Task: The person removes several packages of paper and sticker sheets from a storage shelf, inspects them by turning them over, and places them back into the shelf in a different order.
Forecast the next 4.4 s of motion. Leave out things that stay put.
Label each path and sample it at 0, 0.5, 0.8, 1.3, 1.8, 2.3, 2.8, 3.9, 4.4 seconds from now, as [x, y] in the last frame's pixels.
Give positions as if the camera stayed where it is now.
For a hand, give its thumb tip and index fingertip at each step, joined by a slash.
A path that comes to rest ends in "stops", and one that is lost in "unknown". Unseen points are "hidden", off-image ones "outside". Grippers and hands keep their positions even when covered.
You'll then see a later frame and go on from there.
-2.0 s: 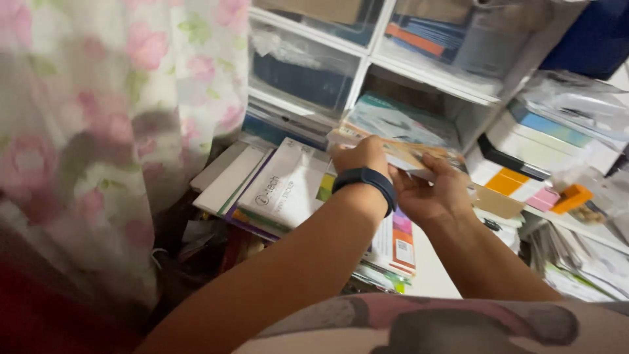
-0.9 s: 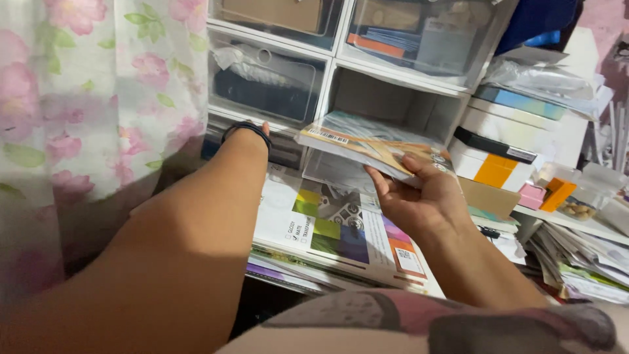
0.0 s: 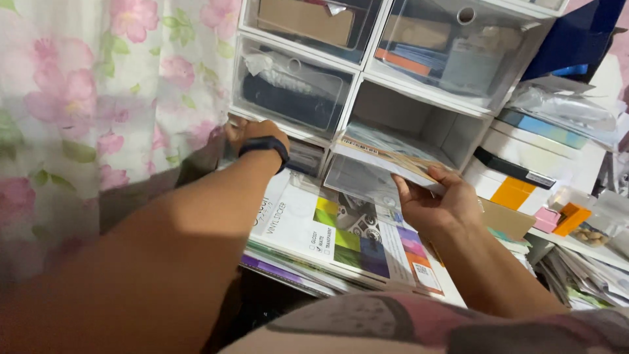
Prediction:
teal and orange calling card paper pack: [391, 155] [390, 146] [390, 143] [397, 142] [404, 144] [403, 138] [401, 140] [398, 125] [402, 135]
left hand: [276, 131]/[262, 131] [274, 133]/[269, 124] [264, 152]/[268, 136] [273, 156]/[251, 123] [304, 169]/[263, 140] [296, 153]/[261, 129] [310, 156]/[266, 132] [345, 128]/[343, 145] [364, 129]/[364, 142]
right hand: [436, 168]/[432, 160] [435, 157]/[427, 153] [434, 157]/[429, 152] [421, 163]/[415, 165] [423, 175]/[417, 180] [417, 171]/[411, 178] [416, 166]/[409, 170] [409, 139]/[402, 145] [426, 158]/[417, 161]

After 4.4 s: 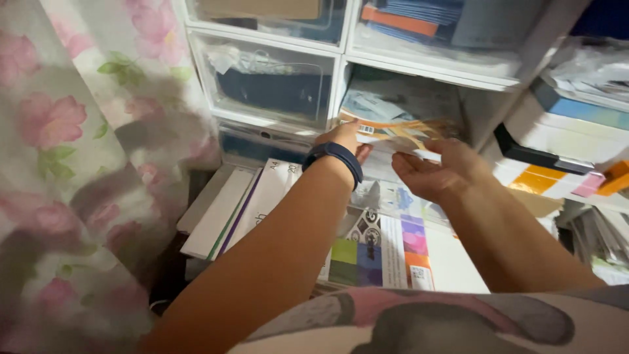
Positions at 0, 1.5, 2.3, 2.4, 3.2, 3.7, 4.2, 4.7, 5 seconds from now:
teal and orange calling card paper pack: [401, 116] [400, 116] [403, 106] [400, 111] [402, 102] [399, 104] [405, 104] [391, 121] [397, 138]
left hand: [355, 117]/[358, 127] [336, 127]/[339, 126] [347, 106]/[354, 111] [345, 113]/[351, 118] [352, 103]/[352, 109] [353, 101]/[354, 106] [366, 81]/[358, 102] [347, 105]/[351, 118] [355, 133]/[369, 150]
right hand: [429, 144]/[420, 143] [449, 153]/[433, 149] [464, 131]/[451, 140] [453, 139]/[443, 143] [454, 131]/[441, 124] [443, 122]/[441, 127] [451, 114]/[447, 122] [448, 135]/[438, 144] [479, 165]/[460, 177]

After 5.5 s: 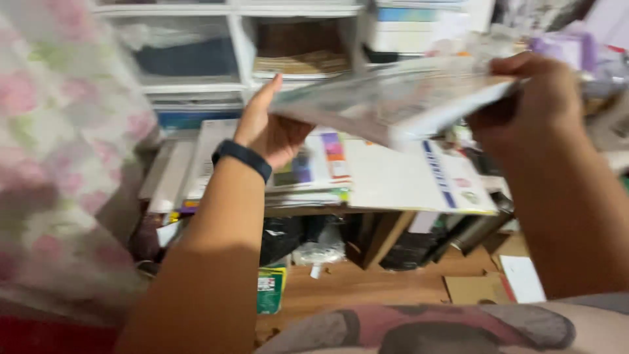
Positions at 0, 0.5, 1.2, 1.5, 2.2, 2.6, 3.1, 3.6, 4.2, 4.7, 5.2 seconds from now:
teal and orange calling card paper pack: [393, 98] [484, 179] [409, 150] [438, 163] [422, 193] stops
i-tech vinyl sticker pack: [290, 162] [290, 162] [290, 162] [290, 162] [264, 141] [284, 185] [273, 229] [253, 251] [289, 265] [247, 228] [162, 214]
i-tech vinyl sticker pack: hidden hidden hidden hidden hidden [237, 130] [237, 130] [237, 130] [237, 130] [237, 130] [273, 149]
left hand: [277, 69]/[308, 89] [403, 186]/[408, 187] [363, 173]/[360, 174] [354, 188]/[358, 188] [293, 187]/[299, 186] [272, 225]/[269, 206] [188, 333]/[186, 286] outside/[92, 347] outside/[202, 322] [154, 301]/[162, 252] [91, 282]/[98, 255]
right hand: [507, 60]/[495, 60] [532, 163]/[530, 164] [426, 171]/[432, 157] [332, 154]/[347, 156] [328, 164]/[325, 169] [358, 264]/[340, 253] outside outside outside/[350, 327] [318, 173]/[315, 153] [320, 204]/[318, 188]

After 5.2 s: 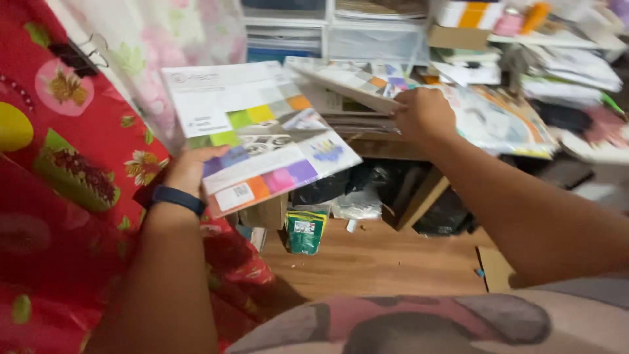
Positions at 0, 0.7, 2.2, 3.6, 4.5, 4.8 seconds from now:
i-tech vinyl sticker pack: [254, 133] hidden hidden hidden outside outside
i-tech vinyl sticker pack: [354, 81] [344, 138] [329, 107] [319, 115] [358, 62] [356, 58]
i-tech vinyl sticker pack: hidden [368, 114] hidden [580, 80] [513, 53] [475, 72]
left hand: [227, 149]/[228, 135] [320, 153]/[325, 133] [271, 112]/[272, 90] [273, 127]/[269, 100] [342, 78]/[322, 43] [362, 70]/[344, 36]
right hand: [400, 116]/[398, 105] [323, 182]/[324, 189] [384, 103]/[381, 98] [553, 196]/[554, 164] [508, 180]/[508, 141] [484, 172]/[486, 143]

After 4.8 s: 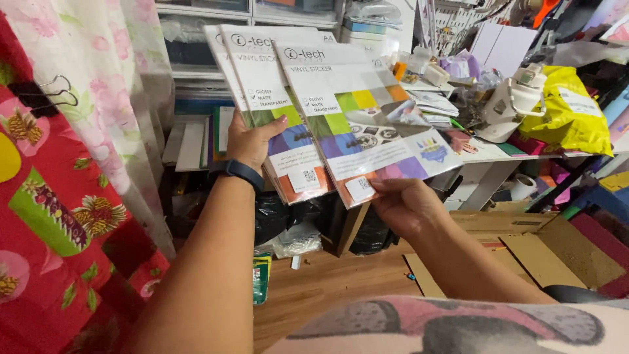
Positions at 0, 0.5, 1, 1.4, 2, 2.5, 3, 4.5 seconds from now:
i-tech vinyl sticker pack: [222, 69] [241, 70] [258, 61] [277, 62] hidden hidden hidden hidden
i-tech vinyl sticker pack: [275, 113] [264, 88] [283, 88] [300, 85] hidden hidden hidden hidden
i-tech vinyl sticker pack: [359, 118] [335, 101] [347, 111] [364, 101] [338, 134] [324, 155] [295, 139] [314, 98]
left hand: [284, 119]/[267, 97] [310, 114]/[286, 89] [330, 112]/[307, 91] [334, 100]/[317, 80] outside [218, 23]/[247, 38] [166, 48]/[209, 35] [292, 112]/[293, 106]
right hand: [378, 181]/[376, 163] [355, 167]/[364, 159] [390, 165]/[388, 162] [400, 168]/[392, 160] [413, 175]/[395, 168] [413, 166]/[380, 182] [395, 164]/[381, 164] [323, 133]/[314, 134]

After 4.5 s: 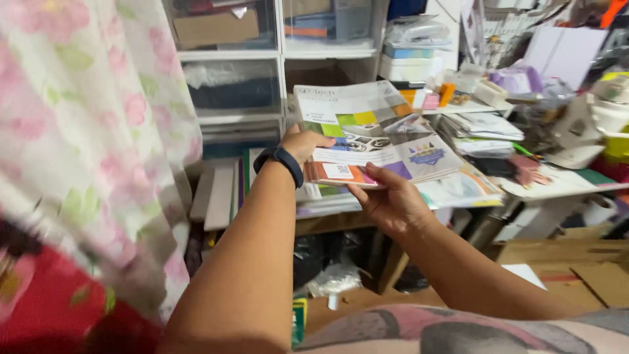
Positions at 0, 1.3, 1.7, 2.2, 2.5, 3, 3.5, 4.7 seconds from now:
i-tech vinyl sticker pack: [369, 133] [316, 73] [322, 79] stops
i-tech vinyl sticker pack: [319, 194] [319, 194] [319, 194] [319, 194] [319, 194] [308, 176] [364, 207] [385, 153]
left hand: [332, 139]/[333, 129] [293, 93]/[296, 96] [303, 95]/[309, 94] [307, 98]/[308, 102] [308, 143]/[312, 141] [305, 218]/[309, 230] [331, 240]/[315, 206] [333, 166]/[339, 143]
right hand: [373, 165]/[361, 166] [336, 90]/[333, 92] [337, 83]/[335, 86] [382, 139]/[385, 134] [367, 177]/[385, 183] [367, 186]/[362, 192] [464, 244]/[446, 233] [436, 196]/[433, 156]

